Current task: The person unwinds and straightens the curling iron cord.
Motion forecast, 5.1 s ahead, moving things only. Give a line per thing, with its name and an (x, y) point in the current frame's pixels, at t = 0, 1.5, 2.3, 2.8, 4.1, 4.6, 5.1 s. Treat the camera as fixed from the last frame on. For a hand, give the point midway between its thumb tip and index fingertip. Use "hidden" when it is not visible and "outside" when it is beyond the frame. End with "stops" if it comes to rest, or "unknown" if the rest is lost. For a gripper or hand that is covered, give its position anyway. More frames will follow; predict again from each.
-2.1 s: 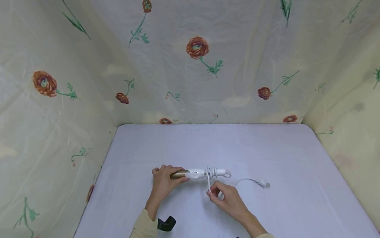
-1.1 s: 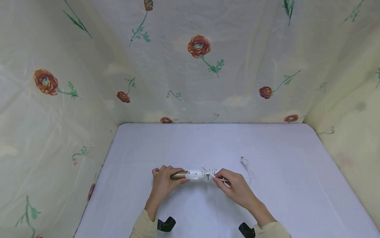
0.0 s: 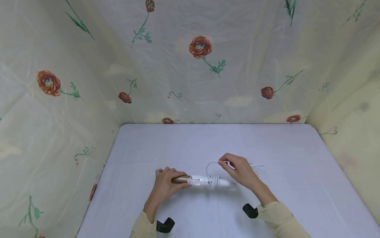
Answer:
white and gold curling iron with cord: (200, 180) (199, 179) (199, 176) (198, 173) (198, 172) (199, 173) (200, 175)
right hand: (224, 161) (222, 173) (220, 179) (215, 187) (216, 193) (217, 191) (220, 187)

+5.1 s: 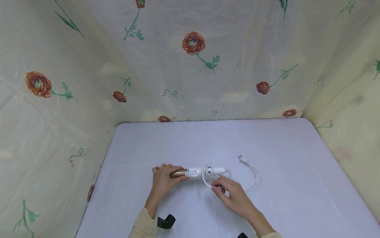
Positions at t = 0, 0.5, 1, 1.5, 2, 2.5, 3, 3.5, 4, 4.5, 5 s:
white and gold curling iron with cord: (198, 173) (198, 174) (199, 177) (198, 178) (198, 180) (199, 181) (199, 180) (198, 177) (196, 172) (196, 171) (195, 169)
right hand: (218, 183) (220, 176) (221, 167) (221, 162) (223, 159) (223, 158) (220, 163) (218, 168) (217, 173) (214, 178) (213, 185)

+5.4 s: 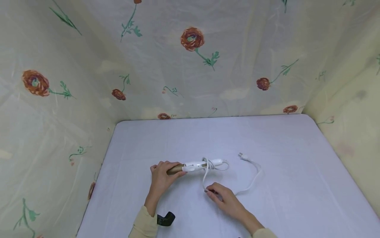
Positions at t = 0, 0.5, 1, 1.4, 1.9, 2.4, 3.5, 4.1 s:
right hand: (212, 188) (214, 193) (215, 193) (217, 186) (222, 170) (227, 157) (226, 168) (227, 176)

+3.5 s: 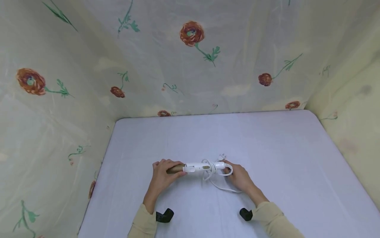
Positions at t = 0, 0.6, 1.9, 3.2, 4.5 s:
right hand: (227, 165) (228, 174) (215, 174) (223, 170) (224, 162)

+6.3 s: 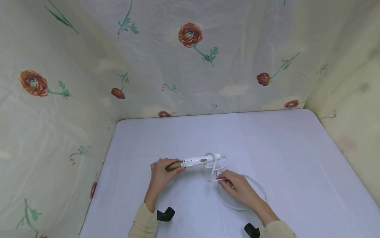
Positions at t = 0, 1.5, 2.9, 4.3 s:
white and gold curling iron with cord: (194, 161) (198, 169) (199, 172) (197, 155)
right hand: (223, 176) (227, 158) (229, 153) (220, 171)

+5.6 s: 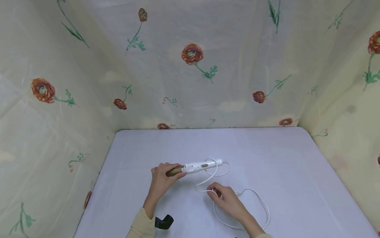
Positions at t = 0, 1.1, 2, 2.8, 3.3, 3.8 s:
white and gold curling iron with cord: (195, 167) (193, 181) (191, 172) (198, 168) (200, 172) (200, 174)
left hand: (191, 166) (189, 177) (189, 170) (195, 165) (197, 167) (196, 169)
right hand: (213, 186) (227, 169) (224, 180) (218, 195) (221, 194) (224, 188)

